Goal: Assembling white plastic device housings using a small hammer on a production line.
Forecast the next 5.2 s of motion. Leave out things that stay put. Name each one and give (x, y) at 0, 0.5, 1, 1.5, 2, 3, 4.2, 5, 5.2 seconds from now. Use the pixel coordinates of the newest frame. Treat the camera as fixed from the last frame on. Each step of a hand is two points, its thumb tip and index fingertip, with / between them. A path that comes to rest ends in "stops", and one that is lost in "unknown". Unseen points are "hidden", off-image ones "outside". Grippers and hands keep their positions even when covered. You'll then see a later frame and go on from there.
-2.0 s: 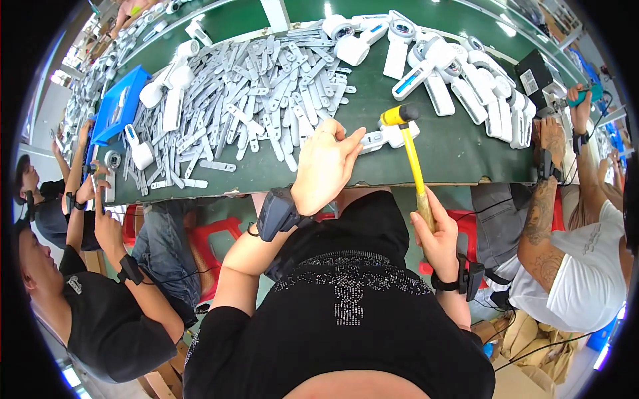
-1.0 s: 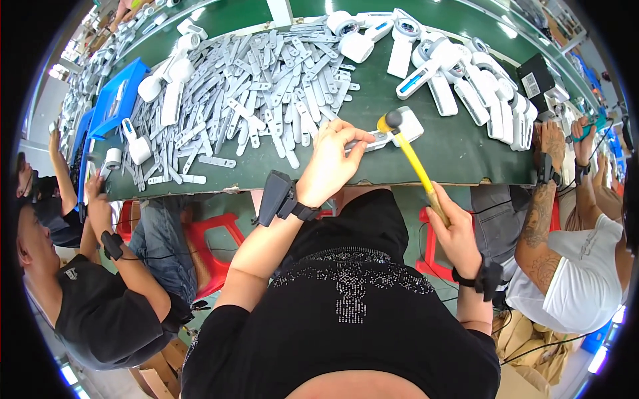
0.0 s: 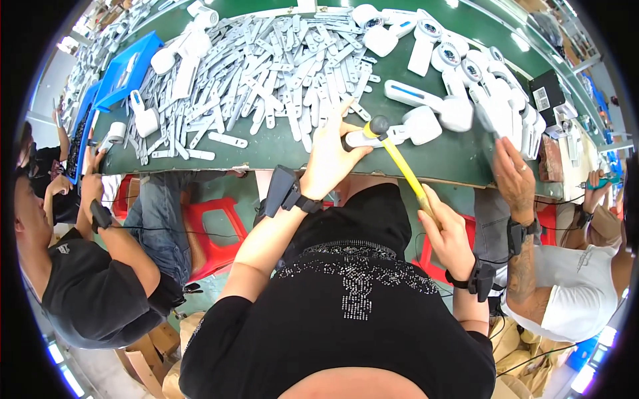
yellow mallet with black tip: (401, 165) (383, 172) (425, 171) (439, 165) (455, 160) (422, 136) (421, 148) (425, 142) (420, 125)
white handheld fan housing: (396, 135) (397, 137) (398, 137) (404, 134) (379, 123) (371, 128) stops
left hand: (369, 149)/(354, 103) (368, 150)/(343, 101) (367, 150)/(352, 105) (374, 153)/(373, 134) (338, 125)/(359, 128) (162, 156)/(159, 152) (158, 136)/(160, 135) (160, 129)/(156, 123) (155, 114)/(152, 109)
right hand: (423, 219)/(425, 188) (413, 223)/(414, 191) (431, 221)/(438, 193) (444, 216)/(452, 190) (444, 210)/(453, 187) (420, 187)/(427, 165) (417, 195)/(424, 173) (420, 189)/(426, 166) (415, 173)/(420, 151)

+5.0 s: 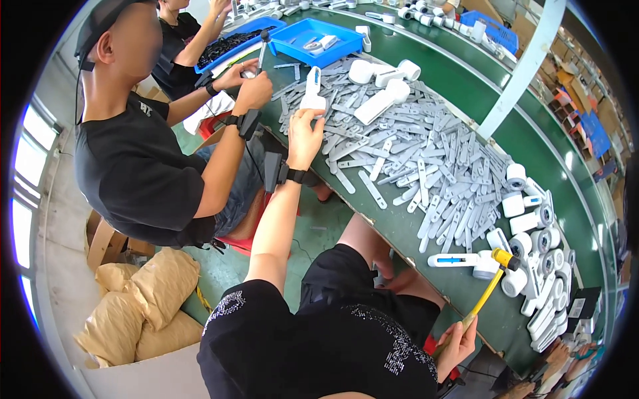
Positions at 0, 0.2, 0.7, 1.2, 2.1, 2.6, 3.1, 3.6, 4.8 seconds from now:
yellow mallet with black tip: (487, 293) (493, 280) (495, 266) (495, 265) (490, 268) (489, 266) stops
left hand: (321, 119)/(321, 112) (325, 103)/(326, 97) (350, 92)/(346, 86) (352, 99)/(351, 96) (390, 126)/(390, 97) (376, 99)/(385, 84) (402, 116)/(403, 103) (397, 125)/(401, 118) (390, 113)/(389, 110)
right hand: (460, 323)/(474, 310) (466, 310)/(479, 297) (471, 296)/(482, 283) (470, 294)/(481, 281) (466, 297)/(477, 282) (466, 296)/(475, 282) (464, 296)/(473, 280) stops

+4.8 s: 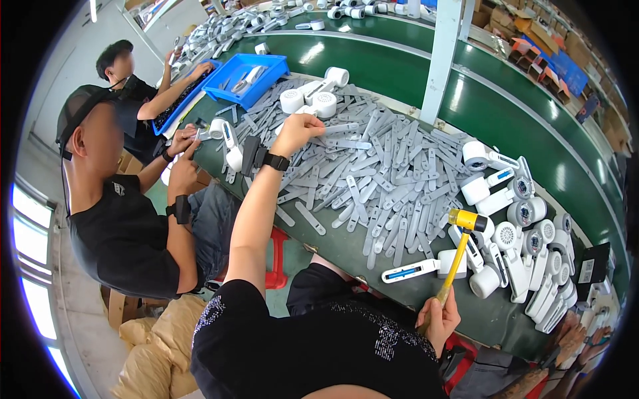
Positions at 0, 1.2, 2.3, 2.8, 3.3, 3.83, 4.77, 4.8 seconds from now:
blue-gray plastic cover strip: hidden hidden hidden (355, 106) (364, 151) (392, 197) hidden hidden
left hand: (321, 131)/(320, 128) (353, 100)/(358, 95) (361, 98)/(357, 95) (341, 106)/(350, 107) (361, 161)/(367, 150) (383, 203)/(385, 196) (373, 185)/(376, 176) (370, 183)/(373, 173)
right hand: (433, 300)/(444, 279) (433, 307)/(434, 295) (434, 307)/(440, 288) (433, 301)/(444, 282) (437, 296)/(451, 274) (439, 297)/(452, 277) stops

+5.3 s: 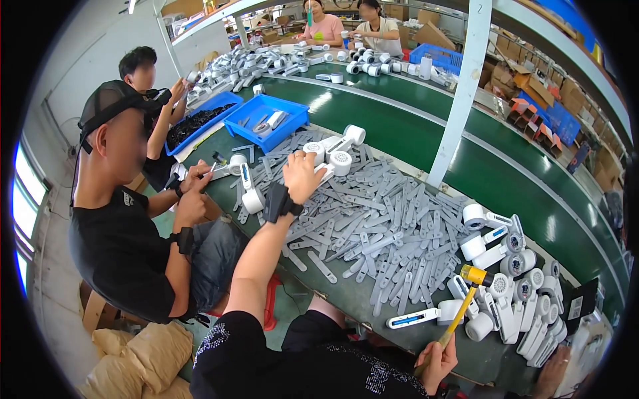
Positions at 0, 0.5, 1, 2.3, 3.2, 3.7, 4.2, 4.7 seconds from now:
white fan housing with round grille: (326, 172) (325, 170) (324, 172) (307, 148) (290, 151) (292, 148) stops
white fan housing with round grille: (323, 149) (323, 149) (324, 146) (299, 129) (287, 136) stops
white fan housing with open handle: (348, 141) (348, 141) (348, 141) (348, 141) (348, 141) (348, 141) (348, 133) (324, 145)
left hand: (322, 169)/(316, 153) (336, 177)/(319, 148) (336, 178)/(337, 146) (314, 151)/(325, 119) (316, 150)/(311, 137) (321, 140)/(312, 137) (352, 143)/(341, 139) (317, 152)/(306, 144)

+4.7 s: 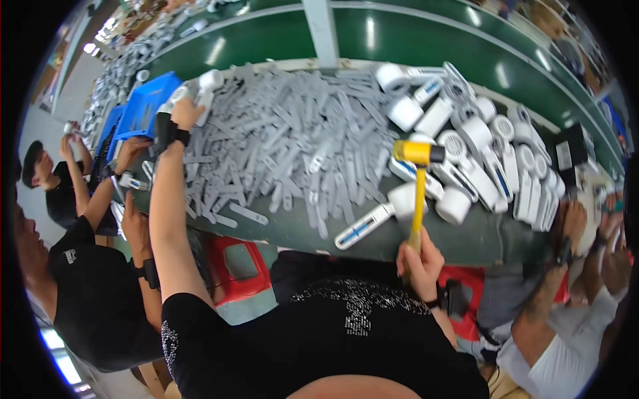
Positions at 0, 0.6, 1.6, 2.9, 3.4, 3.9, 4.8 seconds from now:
yellow mallet with black tip: (418, 204) hidden (407, 246) (403, 251) (404, 252) (405, 253) (409, 261)
white handheld fan housing: (382, 213) (383, 219) (378, 230) (376, 229) (377, 228) (379, 227) (384, 223)
left hand: (208, 103)/(196, 102) (363, 237)/(362, 215) (350, 229)/(362, 215) (360, 231)/(361, 216) (362, 230)/(363, 216) (358, 226)/(362, 217) (359, 225)/(362, 219)

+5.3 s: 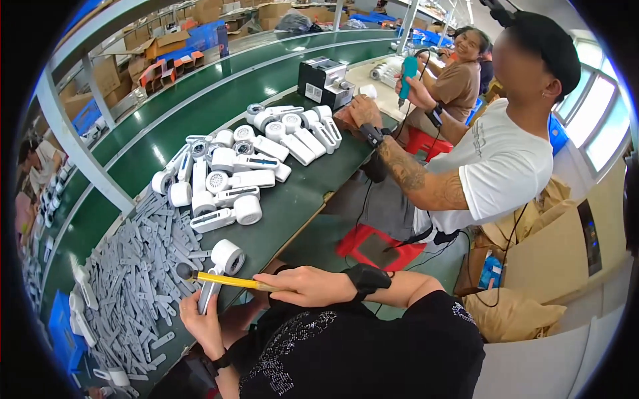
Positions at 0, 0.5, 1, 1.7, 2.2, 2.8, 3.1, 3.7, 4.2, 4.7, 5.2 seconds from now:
yellow mallet with black tip: (236, 282) (240, 292) (239, 298) (249, 277) (241, 301) (254, 268) (267, 237) (253, 230) (246, 232) (264, 210) (257, 222)
white handheld fan housing: (217, 274) (218, 272) (222, 268) (222, 270) (221, 265) (220, 267) (204, 270) (114, 243) (64, 250) hidden hidden
left hand: (211, 298)/(200, 296) (214, 297)/(203, 296) (220, 296)/(193, 286) (219, 294)/(191, 285) (218, 293)/(192, 284) (218, 295)/(203, 281) (197, 303)/(195, 292) (110, 264)/(116, 255) (88, 238)/(89, 234) (154, 266)/(148, 255) (231, 256)/(226, 245)
right hand: (277, 298)/(255, 275) (280, 303)/(262, 288) (284, 306)/(260, 292) (290, 296)/(270, 277) (284, 308)/(260, 291) (291, 290)/(273, 270) (297, 274)/(282, 251) (283, 264)/(269, 243) (280, 251)/(273, 228) (282, 233)/(272, 214) (282, 239)/(270, 216)

